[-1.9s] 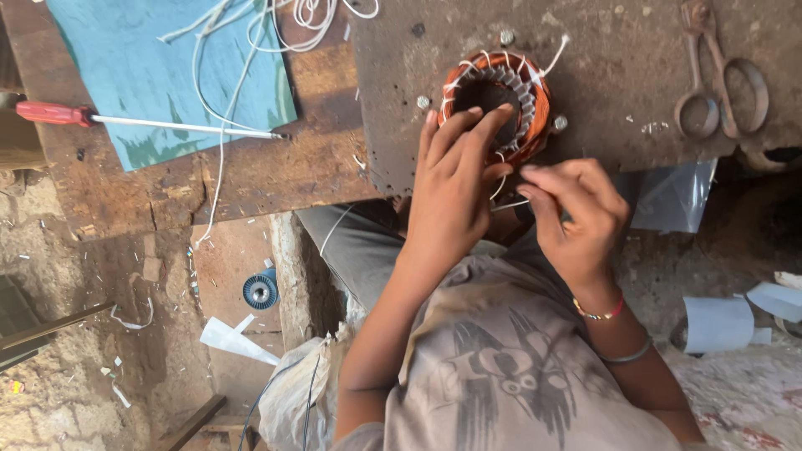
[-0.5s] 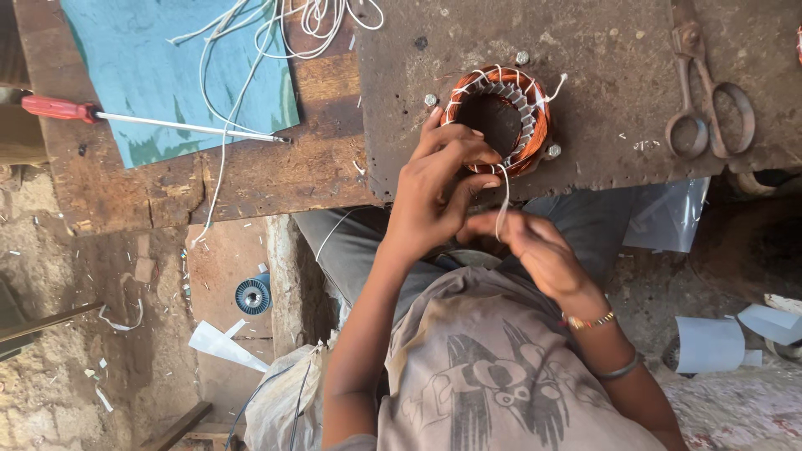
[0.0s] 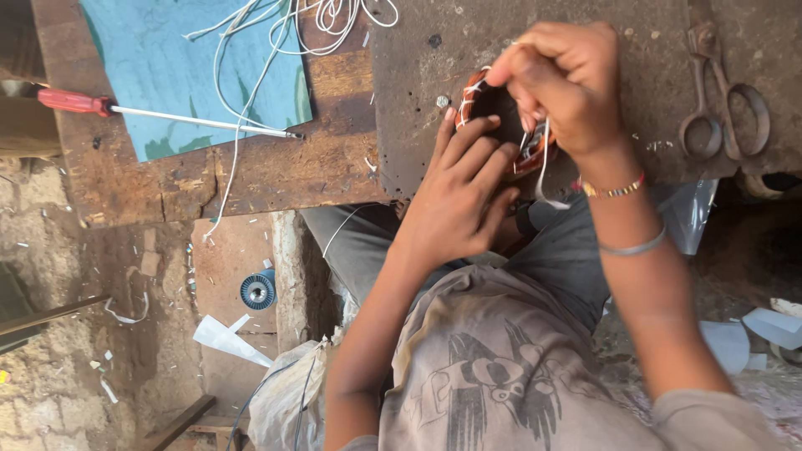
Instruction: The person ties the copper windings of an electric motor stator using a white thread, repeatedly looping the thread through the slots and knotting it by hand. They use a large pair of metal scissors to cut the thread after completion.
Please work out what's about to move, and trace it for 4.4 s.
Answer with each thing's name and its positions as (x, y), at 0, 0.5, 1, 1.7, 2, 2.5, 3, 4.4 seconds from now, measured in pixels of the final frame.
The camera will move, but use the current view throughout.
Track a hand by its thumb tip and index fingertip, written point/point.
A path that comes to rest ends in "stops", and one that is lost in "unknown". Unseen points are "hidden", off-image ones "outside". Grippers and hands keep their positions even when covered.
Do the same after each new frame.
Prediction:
copper-wound motor stator: (501, 121) (495, 111) (499, 116) (492, 110) (491, 110) (493, 109) (490, 107) (502, 108)
white lacing thread: (543, 169) (532, 131) (498, 218) (583, 213) (520, 227) (511, 199) (506, 199) (508, 181)
copper wire needle: hidden hidden hidden hidden (564, 215) (560, 167) (554, 89) hidden
left hand: (512, 196)/(515, 154) (491, 183)/(485, 160) (498, 184)/(506, 142) (508, 167)/(507, 139) (508, 169)/(508, 135) (504, 166)/(505, 104) (502, 160)/(495, 106) (488, 168)/(480, 142)
right hand: (522, 49)/(509, 84) (595, 21)/(568, 48) (567, 217)/(539, 225) (741, 238)/(741, 237) (588, 225)/(596, 229) (525, 177)/(524, 169) (585, 54)/(588, 67) (530, 203)/(537, 187)

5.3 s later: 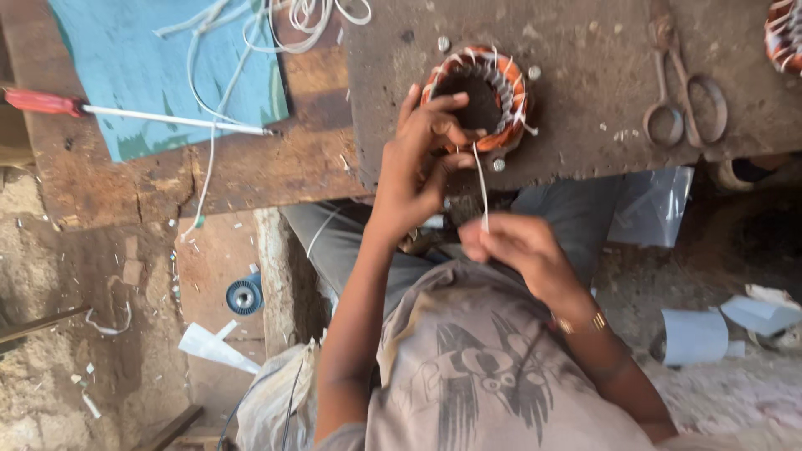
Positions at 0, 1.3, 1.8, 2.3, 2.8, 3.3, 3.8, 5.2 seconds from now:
white lacing thread: (482, 188) (494, 171) (493, 169) (523, 180) (555, 207) (489, 191) (496, 182) (497, 195)
copper wire needle: hidden (485, 218) (492, 224) (499, 229) (502, 210) (504, 191) hidden (472, 231)
left hand: (460, 154)/(454, 141) (469, 179)/(460, 175) (495, 209)/(484, 200) (484, 155)/(481, 140) (484, 160)/(473, 144) (483, 159)/(475, 143) (483, 151)/(456, 87) (477, 165)/(483, 134)
right hand: (489, 232)/(475, 220) (512, 217)/(503, 221) (509, 218)/(506, 224) (530, 227)/(524, 227) (666, 224)/(663, 229) (524, 200)/(533, 196) (499, 120)/(502, 108) (501, 232)/(489, 233)

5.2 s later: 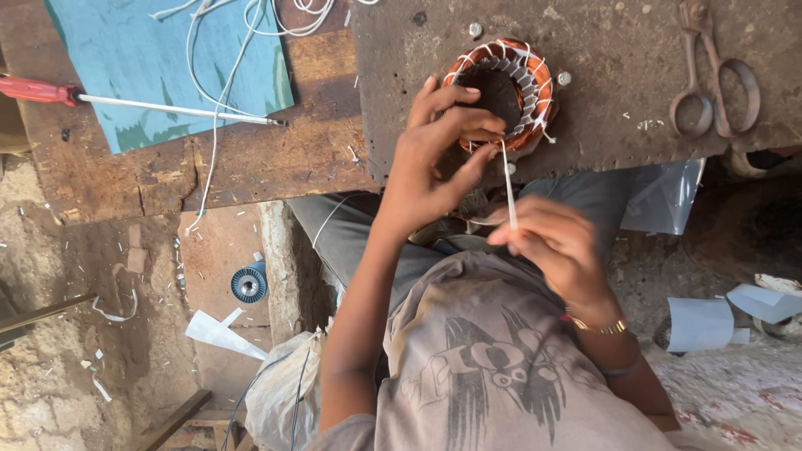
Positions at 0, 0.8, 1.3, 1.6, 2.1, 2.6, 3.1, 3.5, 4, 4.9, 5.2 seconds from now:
copper-wound motor stator: (499, 96) (494, 102) (502, 99) (498, 99) (497, 109) (498, 108) (500, 108) (505, 112) (500, 108) (496, 124) (495, 118)
white lacing thread: (509, 185) (510, 129) (533, 198) (537, 172) (524, 218) (510, 191) (528, 166) (519, 197) (553, 165) (512, 195) (531, 204)
copper wire needle: (482, 223) (498, 227) (506, 229) (518, 217) (536, 198) hidden hidden hidden hidden hidden hidden
left hand: (489, 154)/(496, 122) (493, 171)/(489, 148) (514, 161)/(498, 146) (512, 160)/(491, 149) (509, 165)/(493, 154) (506, 161)/(481, 87) (510, 157)/(489, 118) (511, 167)/(498, 141) (507, 161)/(510, 141) (493, 186)/(489, 166) (502, 180)/(493, 163)
right hand: (513, 224)/(500, 225) (607, 51)/(583, 97) (541, 226)/(539, 220) (601, 193)/(600, 194) (573, 224)/(586, 220) (527, 170)/(535, 175) (626, 175)/(612, 196) (570, 226)/(564, 219) (580, 190)/(556, 168) (574, 223)/(541, 231) (546, 217)/(546, 220)

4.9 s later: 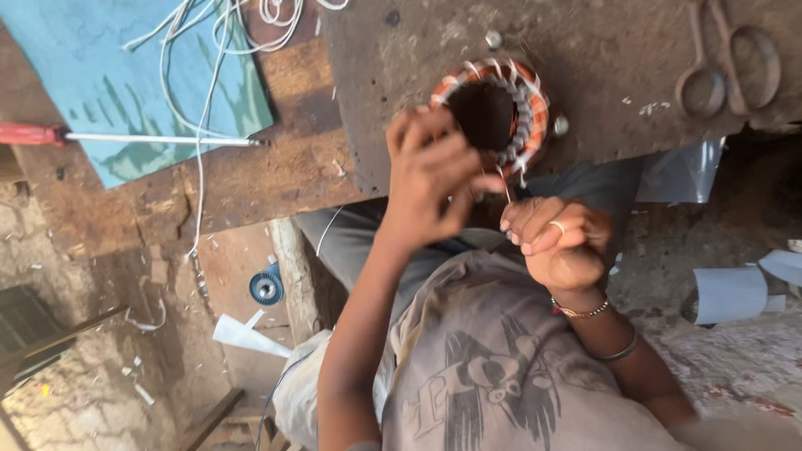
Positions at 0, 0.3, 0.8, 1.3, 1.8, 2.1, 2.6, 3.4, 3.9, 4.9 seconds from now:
copper-wound motor stator: (491, 115) (489, 110) (488, 107) (485, 107) (486, 105) (488, 102) (491, 95) (488, 100) (497, 100) (491, 94)
white lacing thread: (509, 194) (533, 197) (623, 170) (513, 210) (515, 163) (525, 178) (507, 161) (512, 128) (513, 183) (595, 152)
copper wire needle: hidden hidden hidden (531, 203) (553, 207) (579, 212) (566, 197) (553, 182) (498, 299) (697, 115)
left hand: (492, 181)/(486, 160) (500, 175)/(489, 158) (501, 165)/(494, 153) (500, 168)/(504, 146) (499, 160)/(489, 125) (501, 161)/(487, 123) (487, 155)/(499, 142) (476, 184)/(505, 156) (497, 171)/(493, 159) (488, 162)/(503, 148)
right hand: (576, 221)/(543, 229) (550, 210)/(551, 211) outside (551, 218)/(562, 216) (533, 166)/(534, 152) (656, 235)/(625, 208) (511, 169)/(521, 168) (556, 23)/(552, 69) (579, 212)/(546, 232) (707, 156)/(702, 160)

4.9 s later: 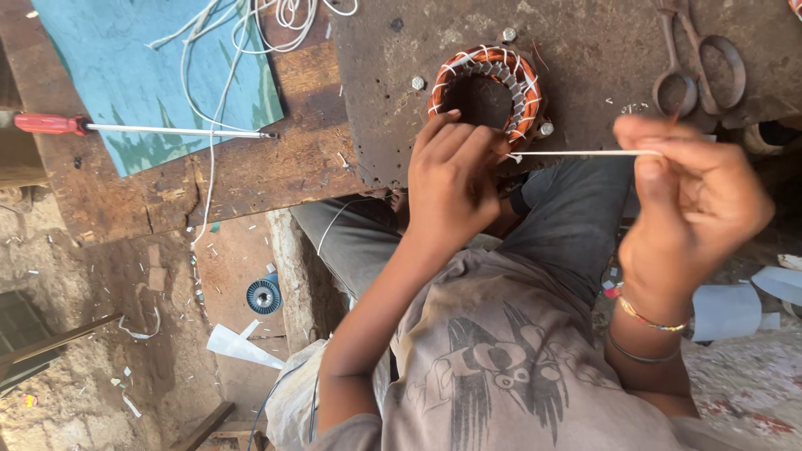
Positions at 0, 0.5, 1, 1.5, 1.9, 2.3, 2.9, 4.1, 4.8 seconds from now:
white lacing thread: (583, 153) (548, 186) (534, 170) (516, 183) (516, 190) (525, 165) (514, 171) (510, 207) (539, 168)
copper wire needle: (674, 118) (547, 194) (532, 168) hidden hidden hidden hidden hidden hidden
left hand: (483, 163)/(497, 149) (498, 152)/(486, 112) (499, 156)/(484, 106) (494, 151)/(485, 133) (501, 156)/(495, 144) (498, 158)/(496, 149) (502, 199)/(506, 186) (518, 167)/(520, 140) (506, 184)/(518, 155)
right hand: (684, 154)/(681, 159) (573, 210)/(595, 214) (551, 186)/(567, 195) (526, 124)/(531, 117) (534, 231)/(550, 205) (551, 182)/(540, 184) (537, 176)/(520, 165) (516, 190)/(523, 193) (525, 149)/(536, 149)

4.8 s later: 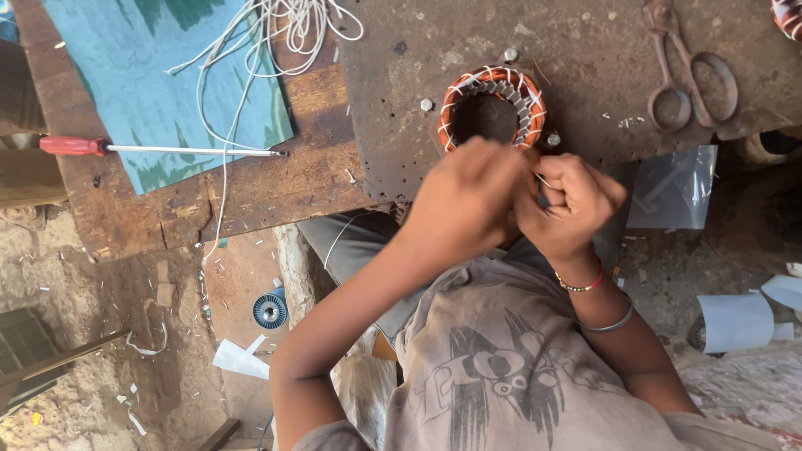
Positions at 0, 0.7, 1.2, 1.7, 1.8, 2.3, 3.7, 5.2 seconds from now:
copper-wound motor stator: (493, 116) (497, 119) (494, 114) (493, 117) (494, 115) (493, 118) (496, 98) (492, 118)
white lacing thread: (540, 180) (515, 174) (525, 160) (512, 160) (509, 164) (523, 190) (472, 141) (437, 167)
large metal scissors: (675, 53) (675, 53) (675, 53) (675, 53) (675, 53) (675, 53) (619, 226) (478, 215)
left hand: (509, 197)/(520, 169) (500, 162)/(500, 135) (507, 167)/(515, 145) (500, 193)/(516, 161) (495, 177)/(506, 147) (491, 169)/(490, 128) (442, 158)/(468, 122) (413, 182)/(418, 164)
right hand: (527, 163)/(537, 163) (517, 196)/(516, 192) (527, 169)/(534, 161) (518, 161)/(530, 170) (517, 163)/(529, 172) (579, 193)/(586, 184) (656, 295)/(585, 275) (504, 252)/(477, 251)

